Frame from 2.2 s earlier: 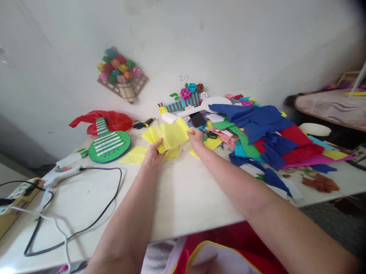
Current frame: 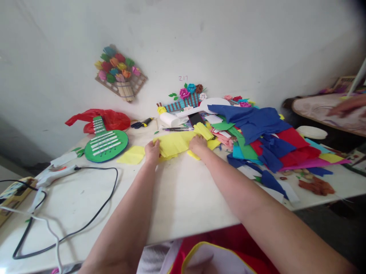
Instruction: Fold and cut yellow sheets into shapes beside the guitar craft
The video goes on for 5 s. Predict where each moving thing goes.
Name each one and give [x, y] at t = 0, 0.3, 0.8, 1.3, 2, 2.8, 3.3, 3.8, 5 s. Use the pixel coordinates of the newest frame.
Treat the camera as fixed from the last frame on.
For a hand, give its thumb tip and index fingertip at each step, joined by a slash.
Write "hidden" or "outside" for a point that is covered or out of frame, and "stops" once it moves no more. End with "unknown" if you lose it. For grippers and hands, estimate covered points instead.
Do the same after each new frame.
long yellow crepe paper strip: [177, 143] [179, 143] [179, 145] [180, 143] [180, 144] [172, 145] [167, 136] [165, 138] [176, 140]
left hand: [160, 140]/[161, 144] [164, 141]/[164, 143] [165, 141]/[165, 143] [169, 146]/[166, 146] [163, 146]/[160, 142] [151, 146]/[149, 146] [153, 135]/[145, 133] [155, 137]/[148, 135] [164, 146]/[162, 147]
right hand: [192, 142]/[194, 139] [192, 138]/[191, 138] [181, 143]/[184, 137] [189, 142]/[195, 136] [173, 149]/[174, 142] [173, 149]/[177, 141] [173, 138]/[171, 137] unknown

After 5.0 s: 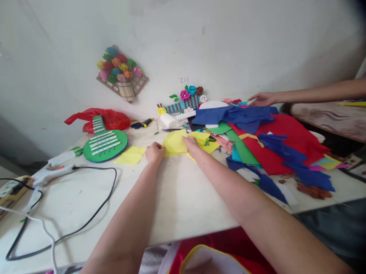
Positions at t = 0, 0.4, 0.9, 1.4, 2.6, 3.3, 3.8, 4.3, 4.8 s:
left hand: [164, 147]/[162, 148] [164, 145]/[157, 139] [164, 148]/[160, 136] [161, 138]/[164, 139] [167, 145]/[169, 142] [164, 145]/[165, 144] [163, 146]/[164, 145] stops

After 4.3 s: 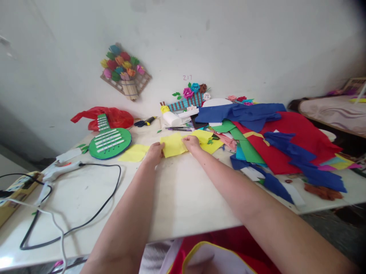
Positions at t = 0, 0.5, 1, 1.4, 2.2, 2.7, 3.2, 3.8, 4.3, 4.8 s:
right hand: [183, 140]/[182, 142] [182, 140]/[182, 141] [182, 143]/[180, 140] [181, 143]/[179, 140] [181, 144]/[180, 142] [182, 144]/[179, 143] [182, 145]/[178, 143] [181, 147]/[179, 145] [171, 145]/[167, 142] [165, 155]/[166, 147]

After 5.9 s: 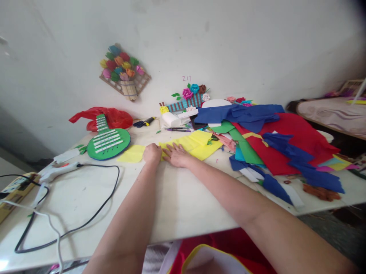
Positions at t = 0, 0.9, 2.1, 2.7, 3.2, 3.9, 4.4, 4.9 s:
left hand: [160, 147]/[158, 149] [157, 142]/[155, 143] [178, 148]/[175, 143] [180, 148]/[175, 143] [180, 148]/[176, 143] [179, 149]/[175, 142] stops

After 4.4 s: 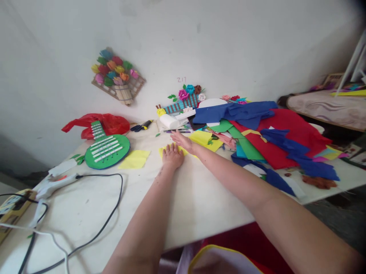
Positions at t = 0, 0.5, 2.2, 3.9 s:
left hand: [181, 150]/[176, 145] [181, 153]/[176, 145] [170, 152]/[155, 147] [169, 153]/[164, 154]
right hand: [178, 130]/[172, 132] [174, 134]/[169, 135] [171, 150]/[165, 140] [173, 137]/[170, 137]

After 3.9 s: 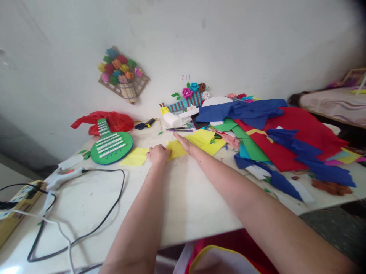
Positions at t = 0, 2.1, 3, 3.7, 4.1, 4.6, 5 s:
long yellow crepe paper strip: [178, 147] hidden [185, 142] [186, 143] [183, 144] [186, 142] [180, 142]

